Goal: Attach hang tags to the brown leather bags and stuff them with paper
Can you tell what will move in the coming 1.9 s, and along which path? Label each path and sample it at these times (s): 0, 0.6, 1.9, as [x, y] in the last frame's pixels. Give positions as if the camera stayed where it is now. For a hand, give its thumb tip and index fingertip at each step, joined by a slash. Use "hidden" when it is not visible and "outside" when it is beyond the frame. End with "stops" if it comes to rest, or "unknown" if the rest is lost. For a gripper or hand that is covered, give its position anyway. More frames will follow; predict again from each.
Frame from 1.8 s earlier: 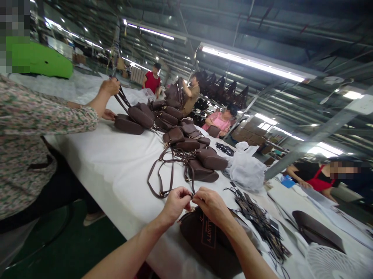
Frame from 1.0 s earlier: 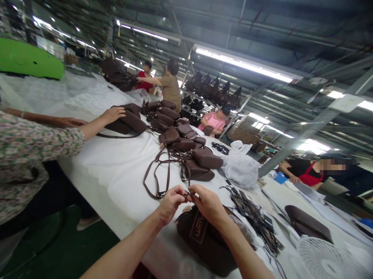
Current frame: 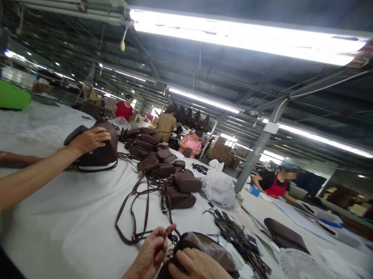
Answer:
black hang tag: [173, 238] [167, 247] [155, 235]
brown leather crossbody bag: [203, 257] outside outside
left hand: [168, 243]/[164, 239] [174, 242]/[174, 239] [148, 234]/[152, 223]
right hand: [175, 271]/[175, 270] [172, 250]/[164, 250] [179, 242]/[175, 219]

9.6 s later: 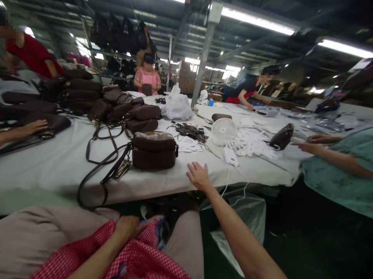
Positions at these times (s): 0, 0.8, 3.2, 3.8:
left hand: [144, 221]/[135, 226] [160, 217]/[156, 221] [181, 223]/[180, 218] [176, 221]/[184, 211]
right hand: [188, 172]/[189, 165] [192, 226]/[189, 215] [191, 268]/[188, 257] [201, 259]/[196, 254]

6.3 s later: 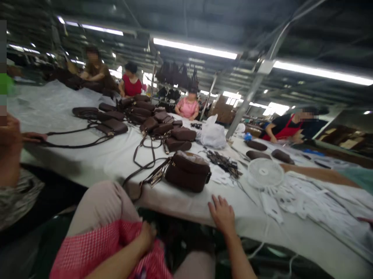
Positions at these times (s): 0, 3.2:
left hand: [159, 242]/[158, 234] [167, 266]/[175, 248]
right hand: [210, 207]/[213, 198] [215, 265]/[201, 252]

